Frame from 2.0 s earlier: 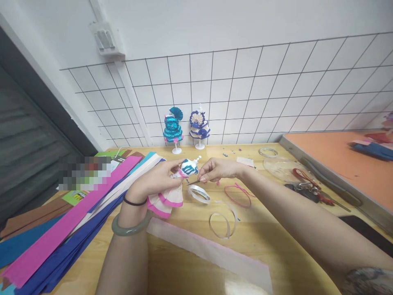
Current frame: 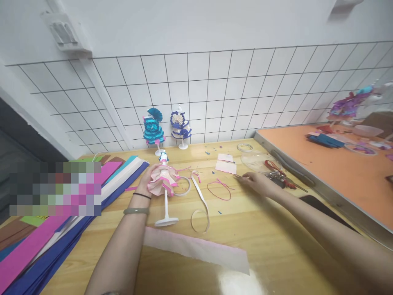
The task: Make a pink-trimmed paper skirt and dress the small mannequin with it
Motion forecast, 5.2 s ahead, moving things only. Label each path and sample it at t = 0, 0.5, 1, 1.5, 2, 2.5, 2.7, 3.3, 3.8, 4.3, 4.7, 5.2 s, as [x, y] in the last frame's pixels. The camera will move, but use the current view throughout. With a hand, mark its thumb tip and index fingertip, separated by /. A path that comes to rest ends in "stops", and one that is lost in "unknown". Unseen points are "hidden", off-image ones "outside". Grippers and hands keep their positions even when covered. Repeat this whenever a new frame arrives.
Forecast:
small mannequin with pink-trimmed skirt: [164, 180] [176, 181] [186, 189] [187, 198] [148, 160] [141, 157] [142, 157] [150, 161] [152, 161] stops
yellow-handled thread snips: [244, 178] [247, 181] [251, 185] stops
left hand: [164, 164]/[170, 168] [169, 161]/[172, 148] [183, 171]/[176, 140] [182, 171]/[179, 143] [141, 152]/[117, 126] [135, 150]/[113, 127] [137, 151]/[115, 128] [146, 153]/[141, 147] [150, 152]/[140, 142] [149, 155]/[132, 138] [149, 155]/[129, 138] [148, 156]/[138, 135]
right hand: [242, 179]/[243, 182] [226, 177]/[224, 174] [187, 169]/[189, 173] [193, 166]/[197, 171] [208, 208]/[209, 209] [206, 194]/[203, 192] [207, 187]/[206, 186] [222, 200]/[225, 205] [242, 209]/[241, 212] stops

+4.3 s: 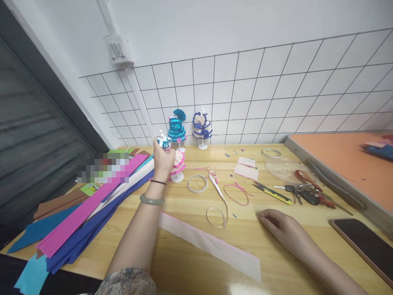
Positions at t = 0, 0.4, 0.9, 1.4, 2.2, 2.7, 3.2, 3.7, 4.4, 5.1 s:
curled white tape backing strip: [220, 206] [220, 206] [220, 206] [220, 206] [218, 204] [262, 208] [218, 227] [218, 242] [218, 234] [223, 238]
short thin pink paper scrap: [213, 174] [213, 174] [213, 174] [213, 174] [213, 174] [213, 174] [213, 174] [206, 177] [242, 165] [230, 179]
left hand: [172, 150]/[159, 135] [172, 150]/[157, 134] [171, 152]/[164, 132] [166, 136]/[163, 132] [204, 188]/[207, 184] [208, 193]/[208, 192] [226, 207]/[220, 211] [203, 202]/[202, 202] [204, 199]/[198, 203] [204, 202]/[199, 198]
right hand: [261, 219]/[259, 221] [261, 219]/[258, 220] [261, 219]/[258, 221] [261, 219]/[258, 222] [222, 189]/[222, 193] [255, 183]/[264, 196] [227, 247]/[225, 259] [218, 183]/[215, 183] [252, 165]/[248, 165] [243, 197]/[243, 202]

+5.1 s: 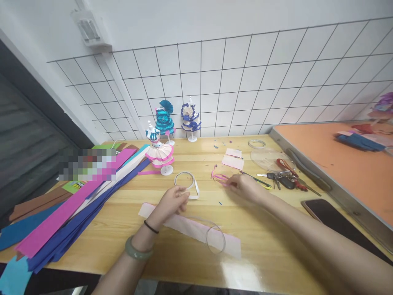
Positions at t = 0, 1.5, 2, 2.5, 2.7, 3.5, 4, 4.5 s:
curled white tape backing strip: [208, 225] [191, 234] stops
long thin pink paper strip: [221, 179] outside hidden hidden hidden [152, 294] outside outside
left hand: [191, 193]/[187, 190] [155, 255]/[162, 226] unknown
right hand: [228, 186]/[228, 191] [154, 258]/[148, 259] [220, 223]/[216, 223] [219, 248]/[218, 251] [217, 242]/[218, 248] [179, 256]/[176, 258] [162, 259]/[167, 269] [169, 245]/[166, 225]

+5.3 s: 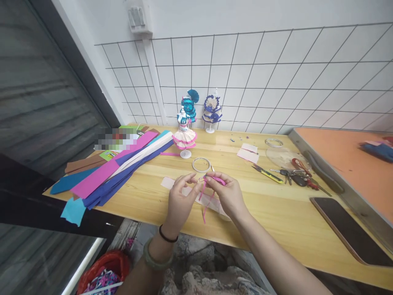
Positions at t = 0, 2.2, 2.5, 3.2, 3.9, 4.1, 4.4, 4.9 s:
long thin pink paper strip: [216, 180] hidden [124, 192] [219, 162] [220, 173] [224, 172] [218, 170] [230, 152]
right hand: [206, 179]/[207, 176] [232, 186]/[229, 187] [209, 185]/[205, 182] [225, 161]/[225, 156] [223, 169]/[220, 164] [226, 168]/[223, 158] [229, 164]/[223, 157] [234, 148]/[231, 147]

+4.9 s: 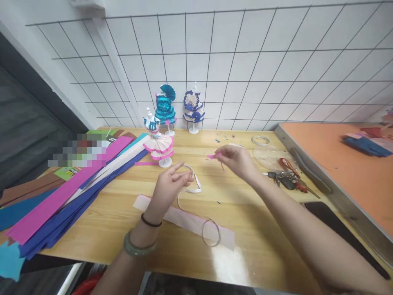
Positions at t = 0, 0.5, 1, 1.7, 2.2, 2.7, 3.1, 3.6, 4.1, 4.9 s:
yellow-handled thread snips: [257, 179] [257, 179] [249, 175] [213, 184] [211, 183] [224, 182] [233, 173] [239, 179] [239, 186] [234, 192]
roll of white double-sided tape: [185, 172] [185, 172] [185, 172] [185, 172] [183, 174] [200, 156] [204, 147] [198, 149] [198, 149] [205, 153]
curled white tape backing strip: [200, 220] [200, 220] [208, 229] [208, 244] [208, 246] [202, 231] [240, 226] [219, 213] [231, 223] [228, 228]
long thin pink paper strip: [214, 158] [224, 147] stops
left hand: [192, 174]/[184, 163] [187, 182]/[185, 179] [198, 195]/[196, 197] [207, 207]/[203, 206] [191, 180]/[192, 183] [203, 163]/[203, 162] [210, 157]/[207, 156] [204, 156]/[199, 148] [200, 160]/[208, 164] [210, 159]/[212, 157]
right hand: [217, 156]/[215, 154] [238, 133]/[234, 130] [253, 182]/[248, 181] [202, 187]/[207, 187] [204, 192]/[203, 186] [206, 173]/[205, 175] [215, 166]/[214, 175] [223, 172]/[223, 172] [229, 180]/[216, 171] [223, 184]/[215, 183]

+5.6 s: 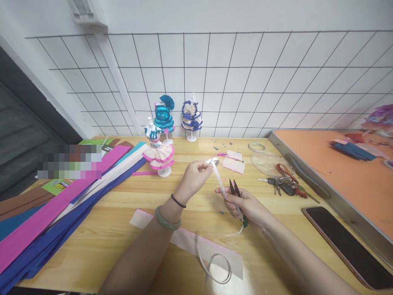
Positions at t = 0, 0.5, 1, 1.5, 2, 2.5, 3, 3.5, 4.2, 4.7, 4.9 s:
yellow-handled thread snips: [239, 202] [239, 202] [249, 203] [247, 205] [239, 200] [245, 200] stops
roll of white double-sided tape: [211, 162] [213, 165] [214, 168] [211, 162] [216, 162] [231, 170] [260, 160] [280, 161] [250, 159] [202, 164] [187, 159]
curled white tape backing strip: [212, 242] [212, 242] [218, 248] [216, 241] [207, 233] [203, 235] [202, 229] [201, 230] [195, 241] [162, 226] [149, 224]
left hand: [214, 167]/[212, 174] [215, 169]/[210, 175] [209, 167]/[207, 172] [210, 164]/[208, 171] [209, 161]/[207, 169] [223, 172]/[219, 181] [209, 185]/[212, 174] [225, 173]/[221, 156] [218, 188]/[225, 173] [177, 174]/[178, 177] [163, 167]/[164, 171]
right hand: [222, 192]/[216, 192] [223, 193]/[217, 193] [235, 193]/[229, 194] [232, 195]/[226, 196] [237, 200]/[235, 194] [234, 175]/[229, 168] [256, 178]/[259, 177] [262, 176]/[262, 178] [245, 171]/[256, 159] [204, 171]/[201, 160] [187, 163]/[188, 159]

